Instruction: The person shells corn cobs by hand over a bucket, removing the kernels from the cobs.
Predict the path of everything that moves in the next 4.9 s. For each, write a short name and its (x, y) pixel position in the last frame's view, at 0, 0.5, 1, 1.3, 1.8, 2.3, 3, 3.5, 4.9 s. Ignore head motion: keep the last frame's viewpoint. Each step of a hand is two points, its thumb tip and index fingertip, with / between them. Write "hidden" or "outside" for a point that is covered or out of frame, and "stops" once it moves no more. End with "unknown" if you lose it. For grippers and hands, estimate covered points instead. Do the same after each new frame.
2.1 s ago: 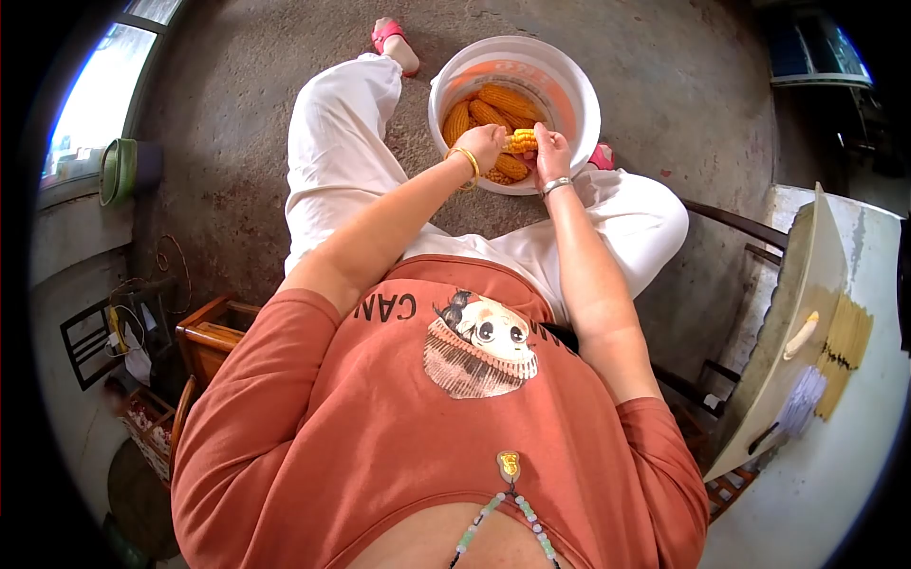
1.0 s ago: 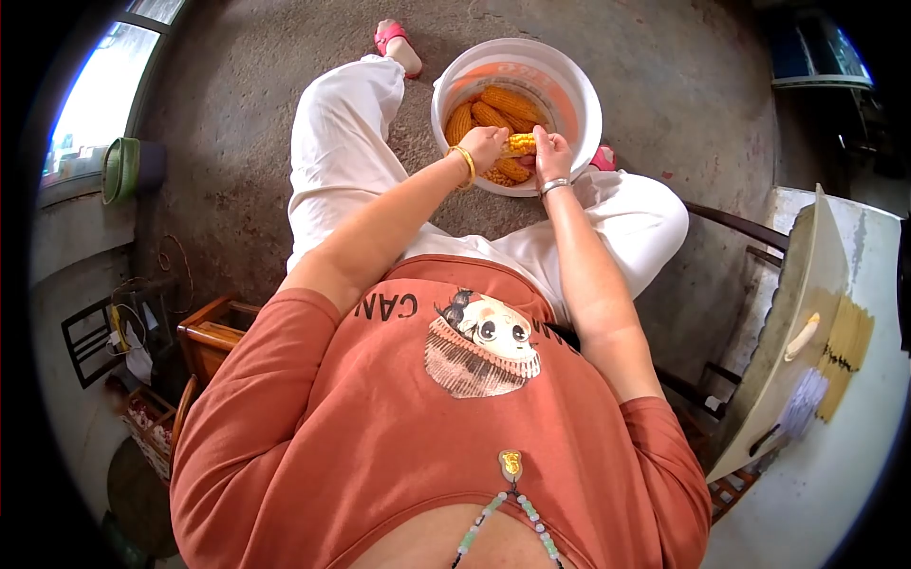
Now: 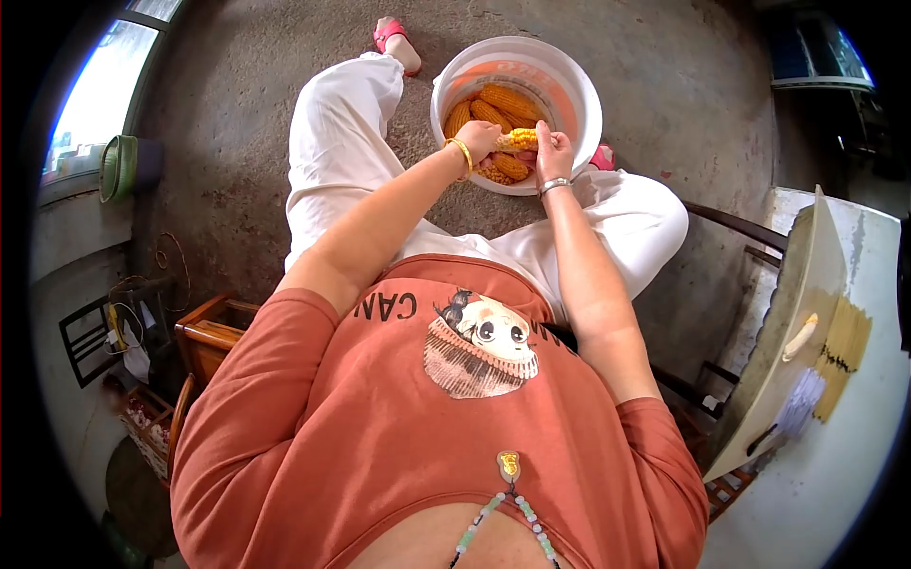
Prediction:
left hand: (500, 125)/(504, 142) (510, 130)/(504, 146) (517, 140)/(506, 154) (518, 148)/(507, 155) (514, 146)/(507, 157) (510, 134)/(510, 152) (510, 130)/(500, 147) (521, 153)/(501, 155) (517, 152)/(504, 156)

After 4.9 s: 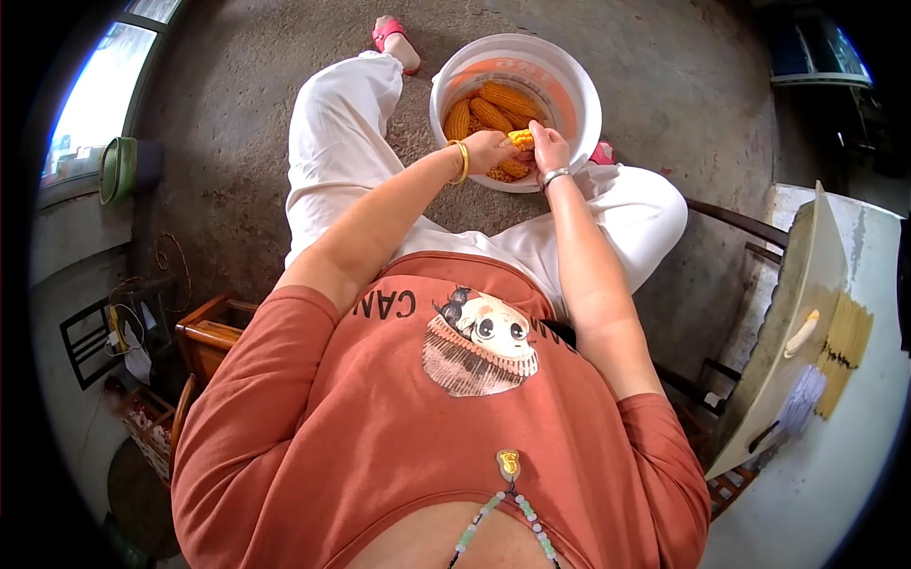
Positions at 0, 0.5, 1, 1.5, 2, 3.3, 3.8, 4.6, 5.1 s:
partly shelled corn cob: (521, 139) (520, 124) stops
right hand: (532, 121)/(529, 135) (526, 117)/(514, 134) (525, 116)/(514, 133) (524, 120)/(518, 132) (513, 124)/(505, 133) (517, 126)/(505, 128) (521, 120)/(505, 129) stops

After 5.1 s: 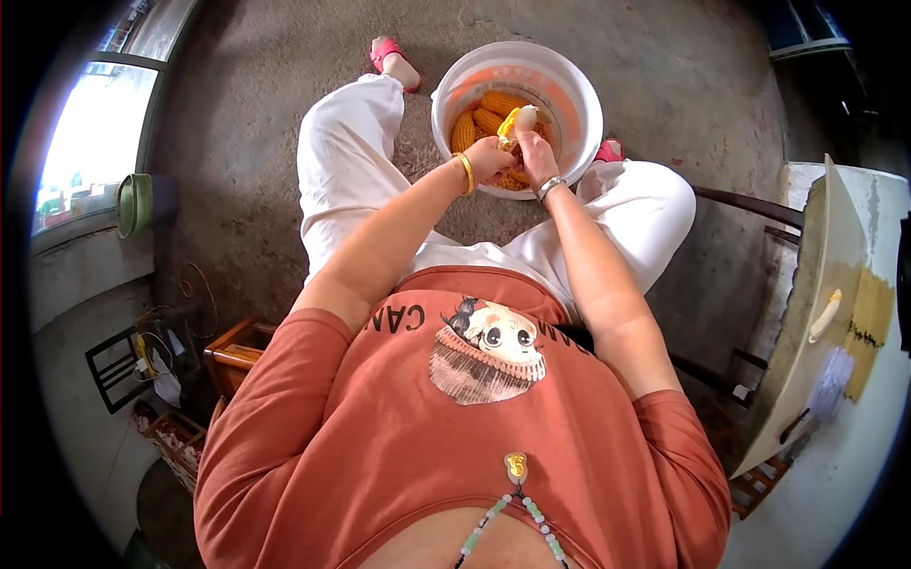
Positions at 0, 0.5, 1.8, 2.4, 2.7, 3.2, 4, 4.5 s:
left hand: (518, 163)/(513, 160) (513, 163)/(513, 165) (512, 163)/(511, 166) (511, 168)/(507, 165) (507, 168)/(506, 168) (504, 165)/(503, 162) (507, 153)/(499, 148) (509, 156)/(498, 147)

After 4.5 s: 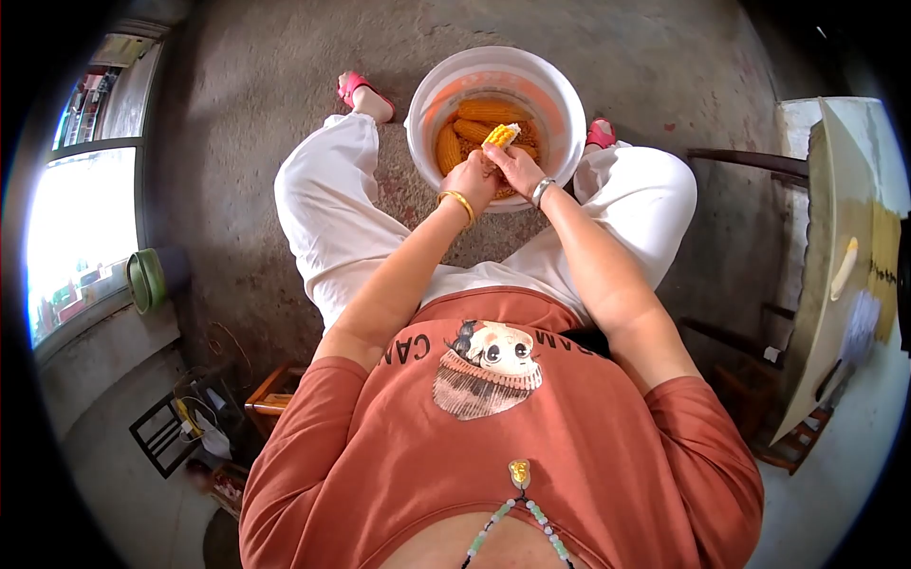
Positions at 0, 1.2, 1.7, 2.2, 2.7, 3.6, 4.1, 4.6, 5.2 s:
right hand: (487, 146)/(483, 154) (493, 142)/(493, 162) (499, 135)/(493, 153) (497, 144)/(488, 161) (501, 137)/(495, 154) (505, 140)/(494, 152) (510, 134)/(496, 144) (512, 127)/(505, 140) (511, 137)/(500, 146)

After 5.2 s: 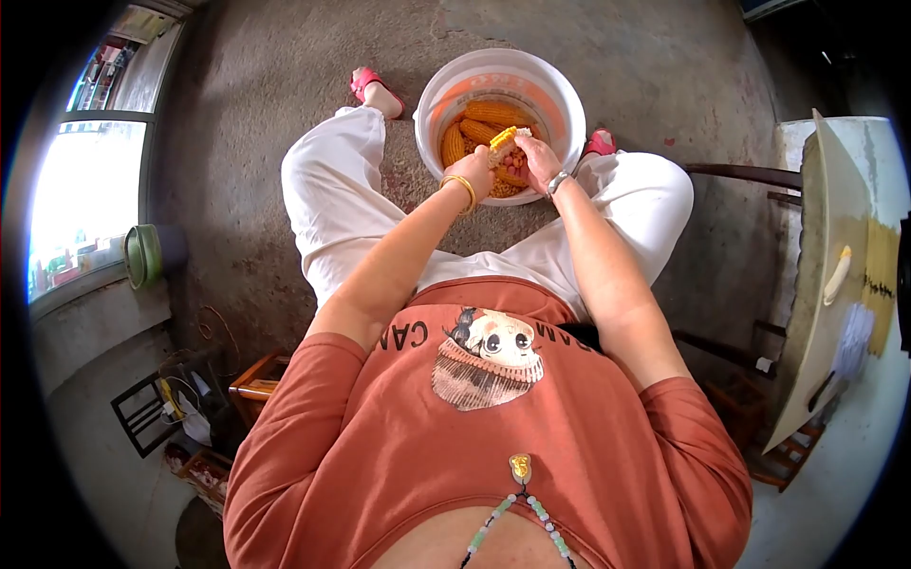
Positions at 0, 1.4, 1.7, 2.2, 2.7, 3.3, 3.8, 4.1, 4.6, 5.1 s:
right hand: (517, 132)/(506, 140) (507, 141)/(505, 144) (500, 142)/(502, 147) (504, 147)/(499, 145) (500, 150)/(498, 149) (503, 145)/(500, 150) (505, 137)/(506, 145) (502, 144)/(499, 146) (506, 138)/(505, 143) (513, 129)/(513, 143)

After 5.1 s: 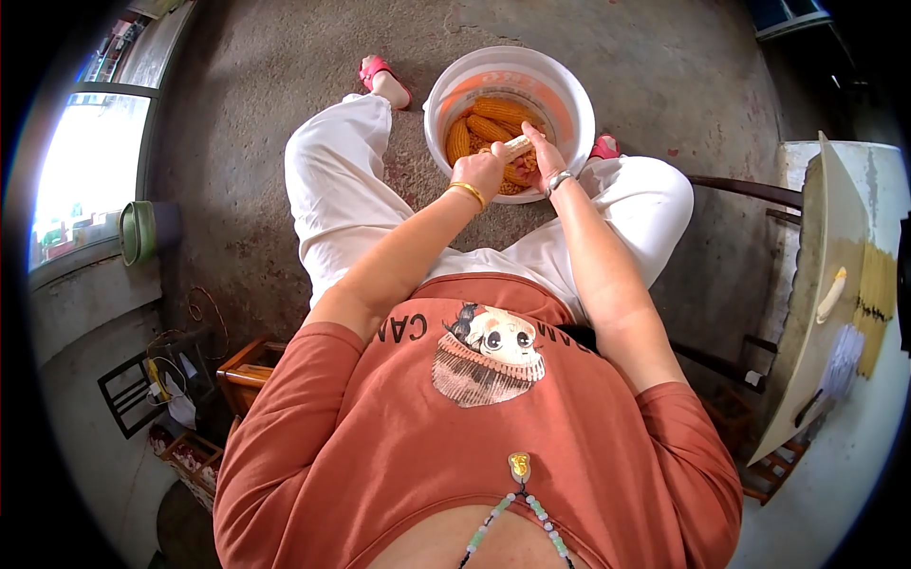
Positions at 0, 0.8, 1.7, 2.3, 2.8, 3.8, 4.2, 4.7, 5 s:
partly shelled corn cob: (511, 148) (510, 148) (502, 131) (503, 134) (507, 125) (502, 137) stops
right hand: (521, 128)/(519, 141) (526, 128)/(519, 140) (520, 134)/(505, 136) (509, 133)/(499, 133) (514, 128)/(503, 126) (509, 136)/(497, 132) (507, 133)/(497, 131) (510, 130)/(497, 134) (516, 126)/(507, 132)

